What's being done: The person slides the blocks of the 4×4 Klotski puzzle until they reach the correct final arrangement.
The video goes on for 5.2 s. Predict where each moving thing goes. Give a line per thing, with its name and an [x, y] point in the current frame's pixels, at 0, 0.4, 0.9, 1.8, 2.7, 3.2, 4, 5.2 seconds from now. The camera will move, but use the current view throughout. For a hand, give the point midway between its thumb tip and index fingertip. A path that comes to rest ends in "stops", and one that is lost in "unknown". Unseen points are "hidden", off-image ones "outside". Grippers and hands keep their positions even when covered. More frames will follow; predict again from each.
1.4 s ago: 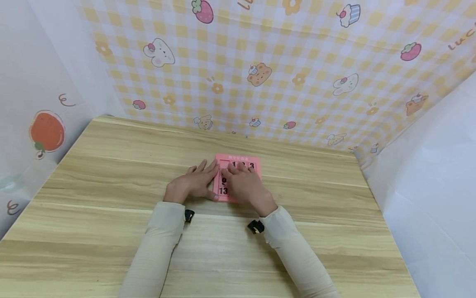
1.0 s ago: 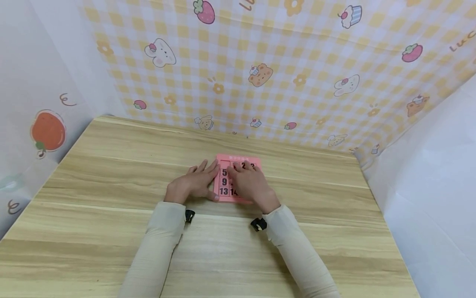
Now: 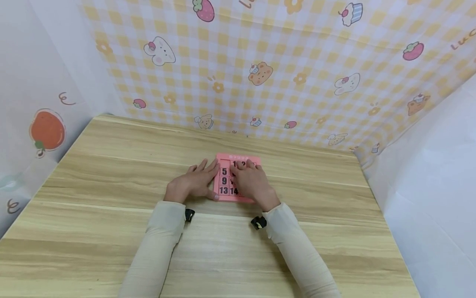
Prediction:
pink number 1 tile: [234, 164] [234, 164] [233, 164] [230, 164] [227, 164] stops
right hand: [227, 172] [226, 173] [225, 172] [223, 172] [220, 172] [219, 172] [217, 172] [236, 171]

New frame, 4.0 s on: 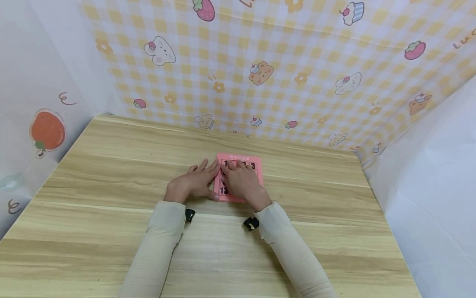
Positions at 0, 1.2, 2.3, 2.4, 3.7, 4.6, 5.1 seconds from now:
right hand: [218, 172] [236, 171] [237, 171] [237, 171] [233, 171] [230, 171] [229, 171]

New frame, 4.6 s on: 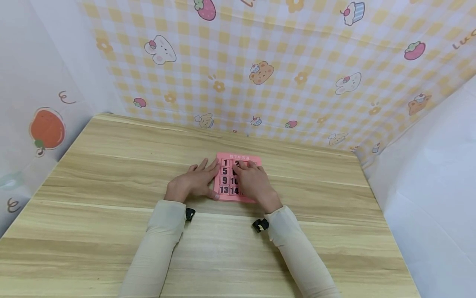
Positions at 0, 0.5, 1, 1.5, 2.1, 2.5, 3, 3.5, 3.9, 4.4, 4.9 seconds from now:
right hand: [230, 171] [229, 170] [228, 170] [230, 170] [237, 170] [241, 171] [243, 172] stops

